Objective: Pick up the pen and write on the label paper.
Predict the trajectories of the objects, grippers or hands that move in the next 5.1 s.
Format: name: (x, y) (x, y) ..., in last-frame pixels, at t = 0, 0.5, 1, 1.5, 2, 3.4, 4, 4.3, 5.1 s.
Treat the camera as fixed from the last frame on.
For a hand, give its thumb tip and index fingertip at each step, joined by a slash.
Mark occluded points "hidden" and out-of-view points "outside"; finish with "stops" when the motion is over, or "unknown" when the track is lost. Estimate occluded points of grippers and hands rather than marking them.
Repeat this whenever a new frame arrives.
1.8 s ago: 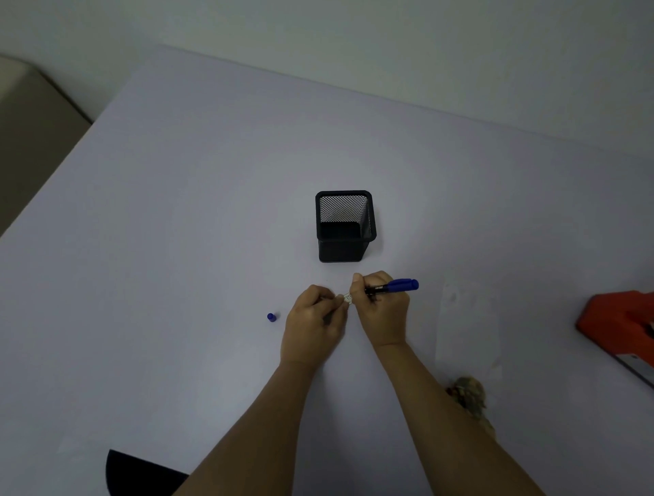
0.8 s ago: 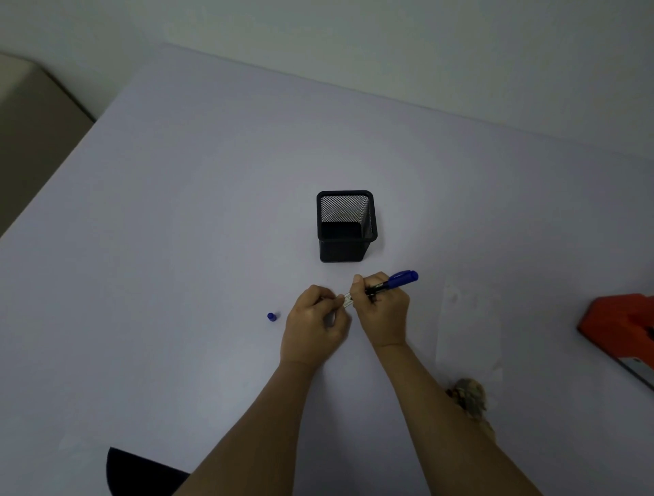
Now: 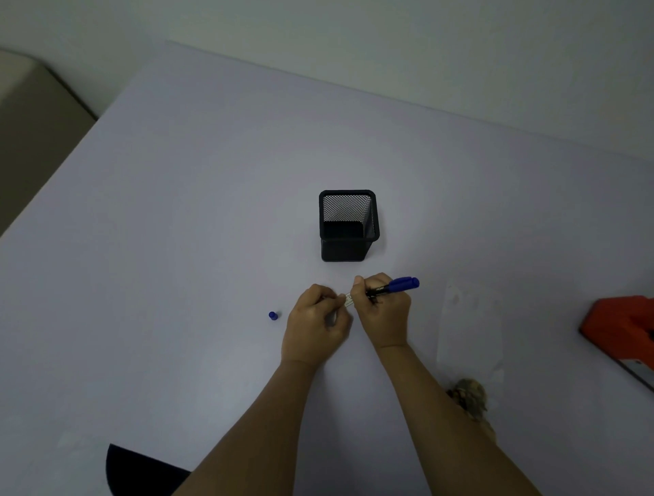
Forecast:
blue marker pen: (387, 287) (388, 287) (387, 288) (386, 287) (387, 291) (412, 280) (443, 298) (435, 291) (423, 284)
small blue pen cap: (273, 315) (273, 315) (273, 315) (273, 315) (273, 315) (273, 315) (273, 315) (273, 315) (348, 284)
left hand: (345, 308)/(342, 304) (347, 309)/(343, 303) (347, 309)/(344, 302) (346, 308)/(343, 303) (345, 308)/(343, 303) (347, 307)/(344, 298) (348, 305)/(340, 281) (275, 315)/(271, 288) (333, 290)/(343, 274)
right hand: (361, 277)/(359, 294) (362, 277)/(360, 294) (363, 278)/(362, 296) (364, 278)/(362, 295) (364, 278)/(362, 296) (382, 265)/(377, 275) (429, 275)/(420, 286) (419, 279)/(417, 285) (405, 278)/(407, 286)

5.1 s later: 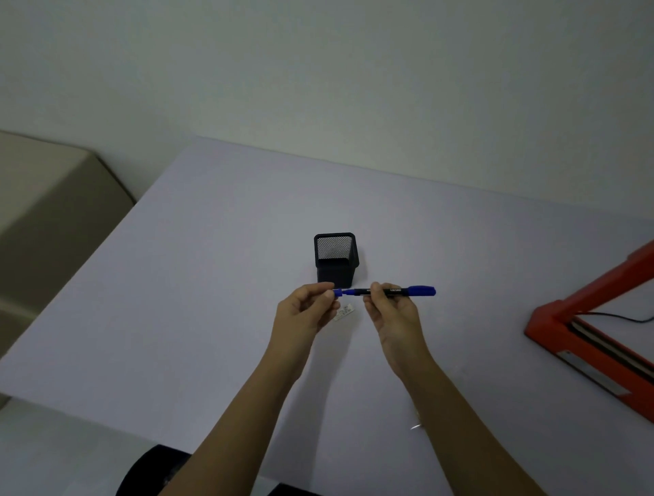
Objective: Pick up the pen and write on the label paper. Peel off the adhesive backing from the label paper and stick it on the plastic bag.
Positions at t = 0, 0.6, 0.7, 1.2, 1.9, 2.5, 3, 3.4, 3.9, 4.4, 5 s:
blue marker pen: (389, 291) (387, 295) (385, 294) (375, 235) (336, 253) (342, 249) stops
small blue pen cap: (337, 292) (345, 300) (343, 301) (342, 248) hidden hidden hidden hidden hidden hidden hidden
small white label sticker: (344, 311) (344, 311) (344, 311) (344, 311) (344, 311) (344, 311) (346, 316) (344, 316) (346, 312) (417, 286) (489, 295)
left hand: (327, 294)/(333, 284) (334, 293)/(344, 297) (332, 295)/(342, 297) (311, 248)/(319, 245) (312, 254)/(322, 259) (325, 306)/(324, 297) (336, 325)/(335, 317) (334, 315)/(336, 307) (336, 312)/(336, 314) (401, 286)/(412, 279) (475, 291)/(469, 269)
right hand: (374, 284)/(374, 287) (362, 293)/(366, 296) (358, 293)/(363, 293) (383, 223)/(395, 211) (336, 238)/(340, 223) (376, 293)/(378, 282) (356, 318)/(355, 308) (357, 319)/(355, 311) (356, 312)/(355, 311) (429, 289)/(424, 280) (492, 304)/(487, 294)

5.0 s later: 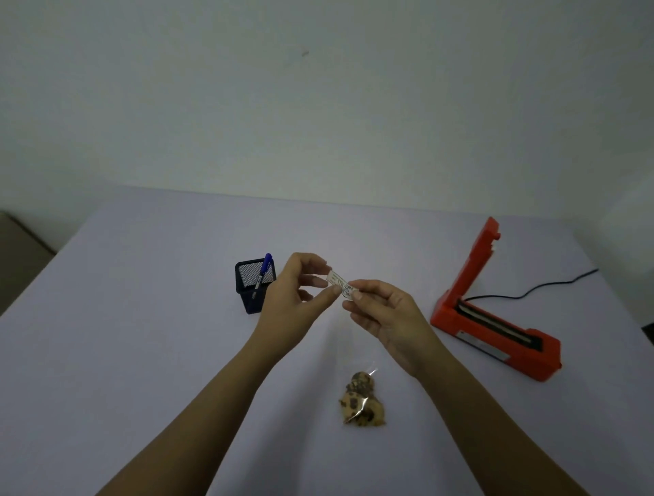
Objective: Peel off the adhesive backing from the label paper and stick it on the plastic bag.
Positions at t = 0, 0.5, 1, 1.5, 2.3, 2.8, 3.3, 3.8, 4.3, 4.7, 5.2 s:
small white label sticker: (342, 285) (334, 289) (327, 295) (330, 296) (267, 303) (237, 336) (241, 328) (215, 329) (296, 326) (353, 339) (363, 335)
white label backing strip: hidden hidden hidden hidden (302, 301) (258, 335) (262, 332) (266, 337) (258, 337) stops
left hand: (339, 285)/(328, 268) (327, 286)/(331, 281) (320, 291)/(323, 285) (326, 294)/(329, 284) (251, 302)/(253, 304) (231, 338)/(229, 334) (241, 338)/(239, 339) (210, 333)/(213, 337) (296, 333)/(295, 334) (347, 350)/(352, 340) (345, 335)/(352, 329)
right hand: (353, 293)/(347, 286) (343, 289)/(332, 282) (335, 291)/(324, 285) (337, 289)/(327, 286) (309, 298)/(301, 297) (261, 327)/(256, 329) (263, 322)/(258, 324) (275, 324)/(275, 323) (316, 325)/(301, 324) (358, 338)/(351, 336) (373, 336)/(368, 336)

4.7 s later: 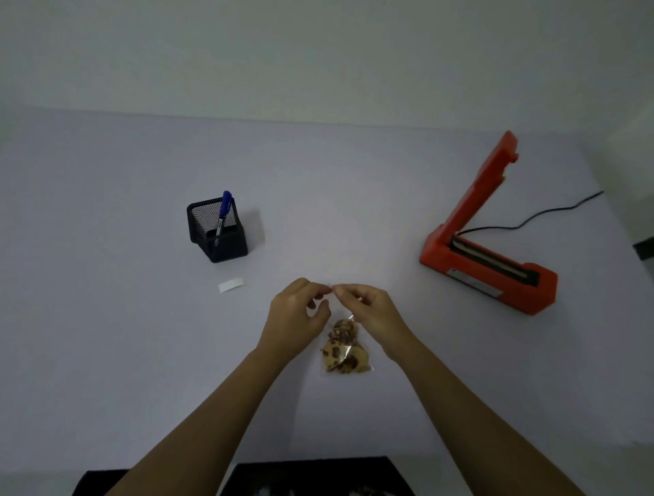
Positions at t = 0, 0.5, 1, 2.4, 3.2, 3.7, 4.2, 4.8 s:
small white label sticker: (332, 290) (344, 283) (340, 283) (335, 290) stops
left hand: (326, 301)/(331, 288) (324, 282)/(332, 275) (331, 280)/(331, 282) (315, 302)/(328, 289) (318, 302)/(323, 284) (314, 305)/(328, 285) (317, 303)/(326, 282) (329, 319)/(313, 305)
right hand: (338, 287)/(330, 286) (356, 281)/(351, 281) (348, 281)/(349, 284) (361, 305)/(349, 287) (360, 301)/(349, 284) (360, 300)/(348, 285) (360, 302)/(348, 283) (354, 336)/(364, 315)

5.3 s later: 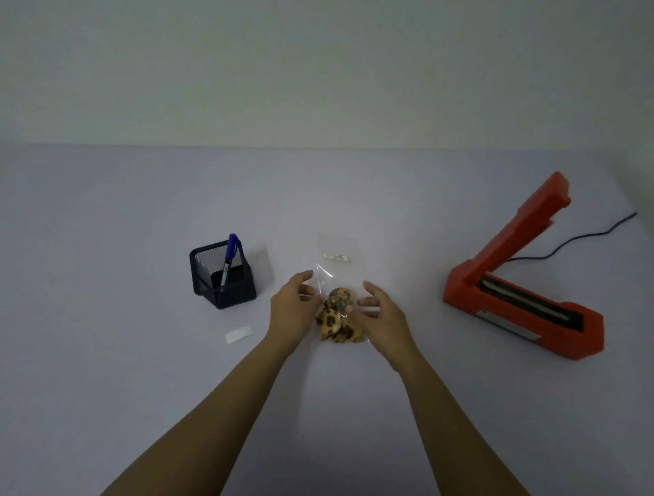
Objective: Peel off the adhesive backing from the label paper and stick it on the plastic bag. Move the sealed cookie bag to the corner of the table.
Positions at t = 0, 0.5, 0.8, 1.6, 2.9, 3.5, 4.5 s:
blue marker pen: (228, 262) (228, 262) (228, 262) hidden (277, 179) (299, 141) (284, 155)
small white label sticker: (336, 257) (341, 182) (339, 171) stops
clear plastic bag of cookies: (340, 301) (344, 214) (341, 202) stops
black mesh pen holder: (223, 274) (223, 274) (223, 274) (223, 274) (275, 197) (295, 160) (281, 166)
left hand: (321, 293)/(312, 270) (325, 205)/(334, 194) (324, 197)/(332, 184) (270, 191)/(252, 163) (292, 184)/(248, 165) (310, 152)/(272, 132) (252, 334)/(242, 318)
right hand: (347, 306)/(363, 279) (349, 211)/(364, 197) (347, 200)/(361, 189) (308, 235)/(319, 210) (310, 259)/(331, 231) (317, 264)/(337, 239) (279, 333)/(295, 297)

